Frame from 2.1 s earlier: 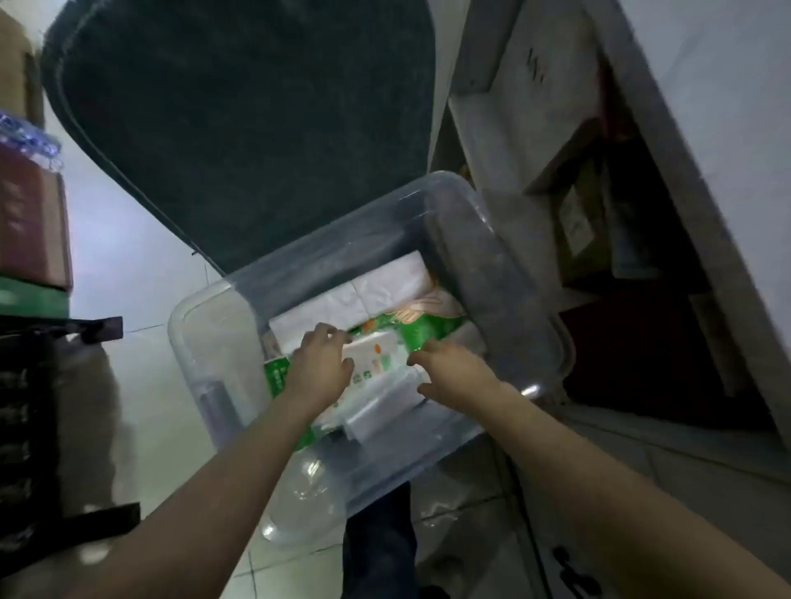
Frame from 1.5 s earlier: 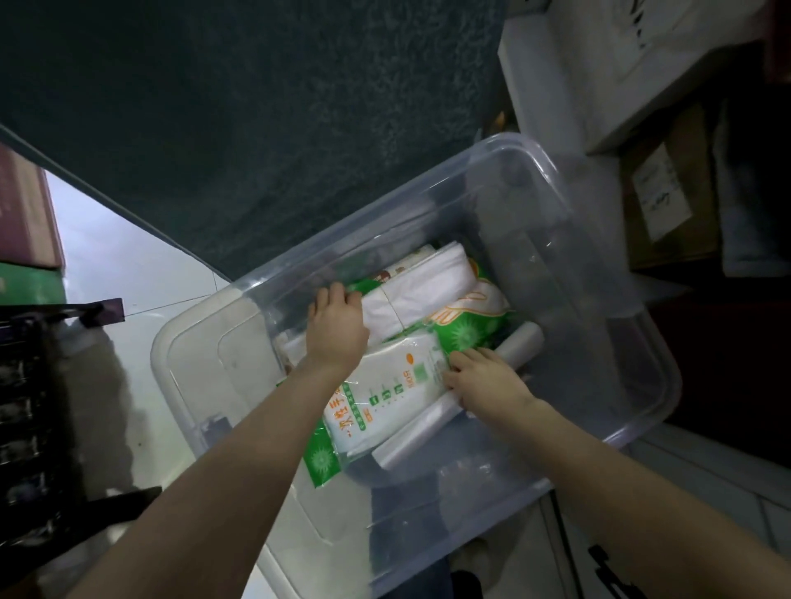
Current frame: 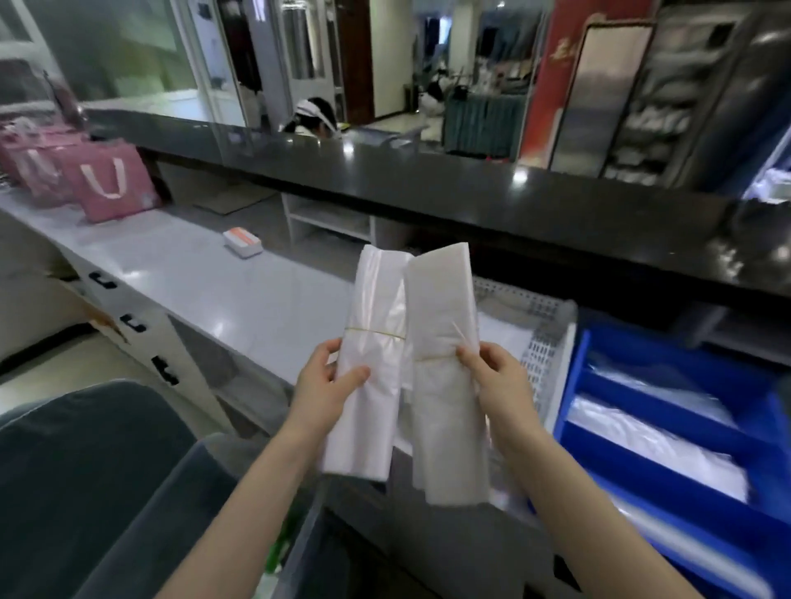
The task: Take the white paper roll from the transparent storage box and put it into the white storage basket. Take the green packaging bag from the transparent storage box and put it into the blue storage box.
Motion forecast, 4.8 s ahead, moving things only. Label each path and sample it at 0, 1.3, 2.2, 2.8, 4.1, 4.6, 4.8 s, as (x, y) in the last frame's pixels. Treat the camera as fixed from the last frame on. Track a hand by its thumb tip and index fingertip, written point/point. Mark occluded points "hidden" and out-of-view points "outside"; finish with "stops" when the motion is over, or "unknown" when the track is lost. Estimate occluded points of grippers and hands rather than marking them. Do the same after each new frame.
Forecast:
banded bundle of glossy white bags: (372, 358) (455, 339) (455, 339) hidden hidden hidden hidden
banded bundle of off-white bags: (445, 371) (487, 344) (496, 356) hidden hidden hidden hidden
loose flat white plastic bags: (502, 333) hidden (545, 317) (478, 354) (478, 358) (478, 358) hidden
left hand: (367, 366)/(352, 343) (493, 367)/(494, 316) (495, 311)/(495, 302) (465, 347)/(461, 323) (449, 345)/(451, 324) (198, 522)/(178, 505) outside/(160, 598)
right hand: (459, 346)/(456, 352) (499, 341)/(507, 345) (550, 271)/(565, 276) (510, 338)/(515, 319) (467, 340)/(468, 323) (262, 441)/(252, 434) (233, 510)/(221, 506)

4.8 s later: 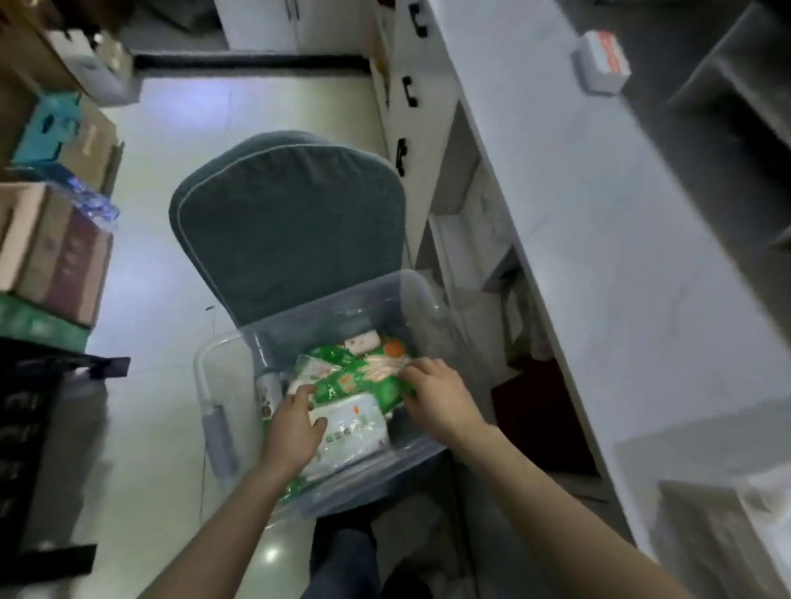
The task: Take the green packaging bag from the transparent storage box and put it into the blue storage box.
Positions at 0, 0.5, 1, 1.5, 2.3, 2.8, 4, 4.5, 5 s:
stack of green and white glove packs: (340, 438) (340, 438) (360, 396) (351, 422) (331, 427) (374, 403) outside outside outside
single green and white glove pack: (315, 368) (315, 368) (315, 368) (315, 368) (330, 363) (403, 354) hidden outside outside
left hand: (324, 422)/(316, 392) (313, 432)/(305, 402) (352, 386)/(348, 373) (336, 412)/(337, 395) (320, 427)/(315, 406) (369, 408)/(368, 387) outside outside outside
right hand: (408, 394)/(399, 375) (344, 425)/(330, 390) (383, 376)/(371, 361) (362, 392)/(349, 382) (339, 394)/(319, 379) (390, 415)/(386, 362) outside outside outside

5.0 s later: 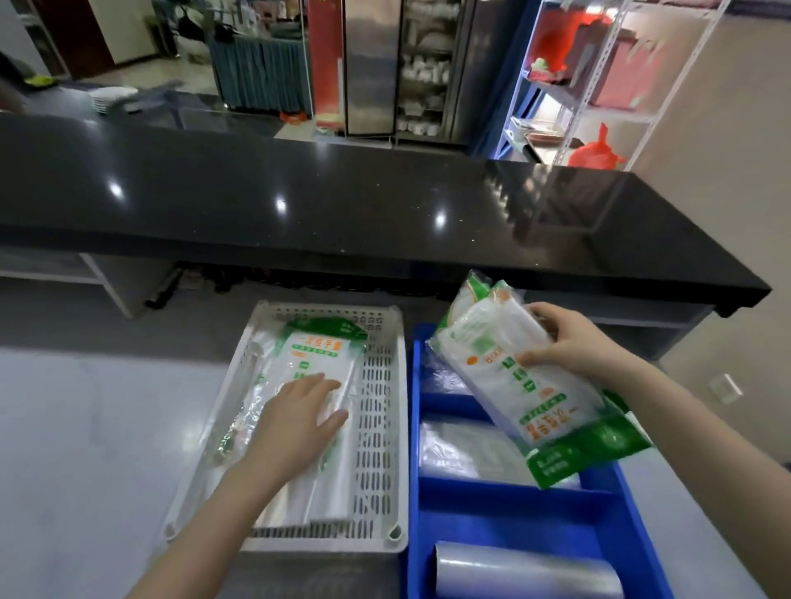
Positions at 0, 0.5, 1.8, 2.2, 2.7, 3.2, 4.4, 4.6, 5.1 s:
stack of green and white glove packs: (525, 380) (698, 353) (541, 341) (545, 341) (539, 339) (569, 365) (569, 365) hidden hidden
single green and white glove pack: (303, 389) (307, 390) (307, 390) (307, 390) (307, 390) (310, 392) (495, 343) (502, 359) (489, 364)
left hand: (341, 409)/(335, 380) (467, 384)/(456, 361) (499, 384)/(495, 389) (495, 378)/(488, 336) (466, 358)/(455, 316) (332, 394)/(292, 368) (462, 357)/(481, 331) (481, 368)/(496, 339) (444, 381)/(470, 343)
right hand: (517, 365)/(511, 318) (596, 337)/(588, 290) (498, 351)/(481, 318) (487, 350)/(490, 315) (488, 345)/(482, 308) (387, 376)/(367, 341) (540, 331)/(530, 302) (550, 352)/(537, 325) (534, 379)/(517, 328)

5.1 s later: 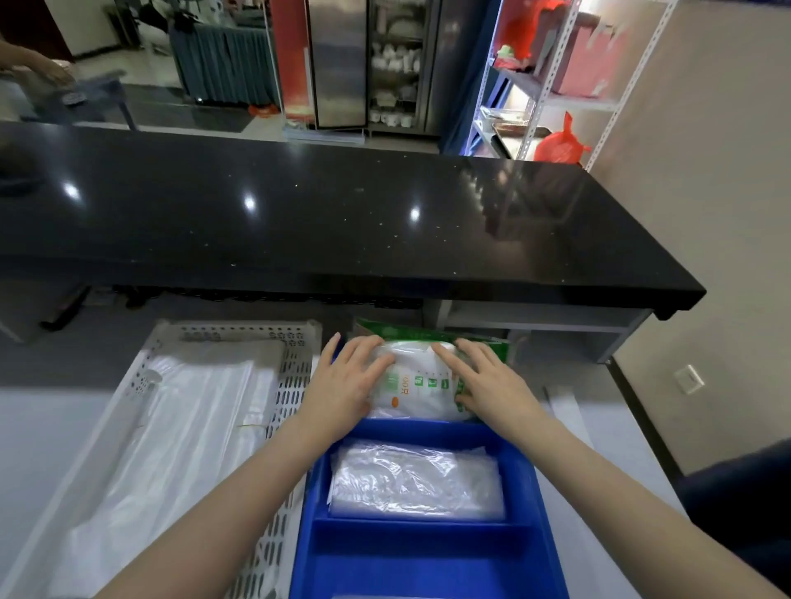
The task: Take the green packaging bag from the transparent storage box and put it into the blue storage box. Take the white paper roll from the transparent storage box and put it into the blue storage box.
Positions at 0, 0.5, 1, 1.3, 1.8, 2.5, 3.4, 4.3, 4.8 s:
small banded bundle of white bags: hidden hidden outside outside outside outside outside (428, 461) (518, 430)
folded stack of clear plastic bags: (417, 482) (417, 482) (417, 482) (417, 482) (417, 482) (417, 482) (417, 482) (417, 482) (433, 486)
left hand: (361, 402)/(389, 359) (319, 408)/(321, 367) outside outside outside outside outside (403, 483)/(398, 454) (401, 487)/(407, 442)
right hand: (460, 394)/(439, 341) (374, 390)/(353, 335) outside outside outside outside outside (486, 479)/(474, 463) (572, 432)/(553, 405)

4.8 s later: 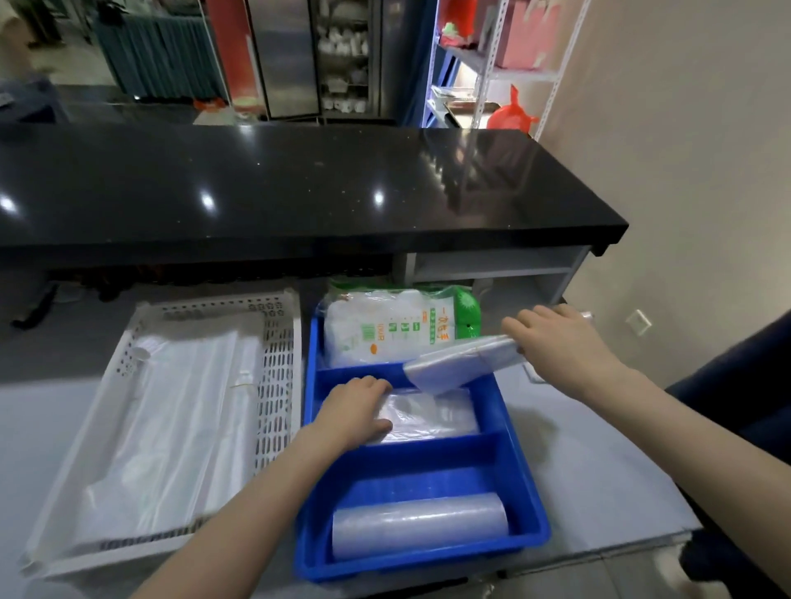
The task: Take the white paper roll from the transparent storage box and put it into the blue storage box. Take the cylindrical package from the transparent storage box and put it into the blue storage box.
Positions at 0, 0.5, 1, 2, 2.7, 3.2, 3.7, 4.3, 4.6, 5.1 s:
small banded bundle of white bags: (482, 358) (448, 351) (386, 377) (399, 412) (400, 393) (401, 418) stops
folded stack of clear plastic bags: (414, 416) (415, 415) (415, 419) (413, 440) (400, 428) (400, 428) hidden hidden hidden hidden
left hand: (387, 421)/(388, 385) (388, 422)/(389, 407) (390, 419)/(398, 402) (389, 446)/(375, 403) (380, 405)/(372, 376) (362, 408)/(358, 371) outside outside outside outside
right hand: (524, 348)/(507, 328) (492, 331)/(485, 323) (423, 383)/(413, 365) (436, 415)/(414, 408) (428, 400)/(422, 374) (418, 398)/(417, 364) outside outside outside outside

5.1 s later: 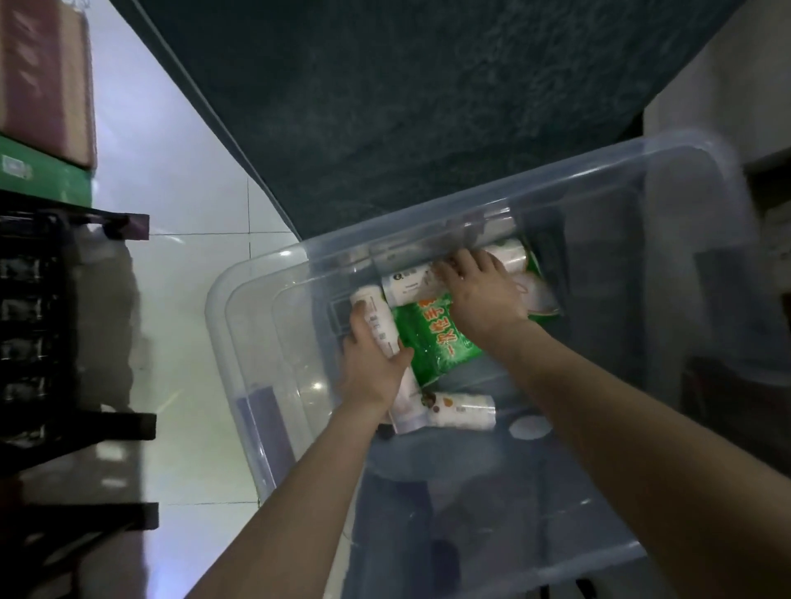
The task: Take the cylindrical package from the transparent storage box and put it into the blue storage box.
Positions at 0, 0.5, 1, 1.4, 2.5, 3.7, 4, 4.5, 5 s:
white printed cylindrical package: (387, 356) (386, 387) outside hidden hidden hidden hidden hidden hidden
white printed cylindrical package: (454, 272) (470, 334) outside hidden hidden hidden hidden hidden hidden
left hand: (408, 350)/(363, 303) (408, 376)/(359, 317) outside unknown
right hand: (460, 297)/(441, 259) (461, 351)/(467, 304) outside unknown

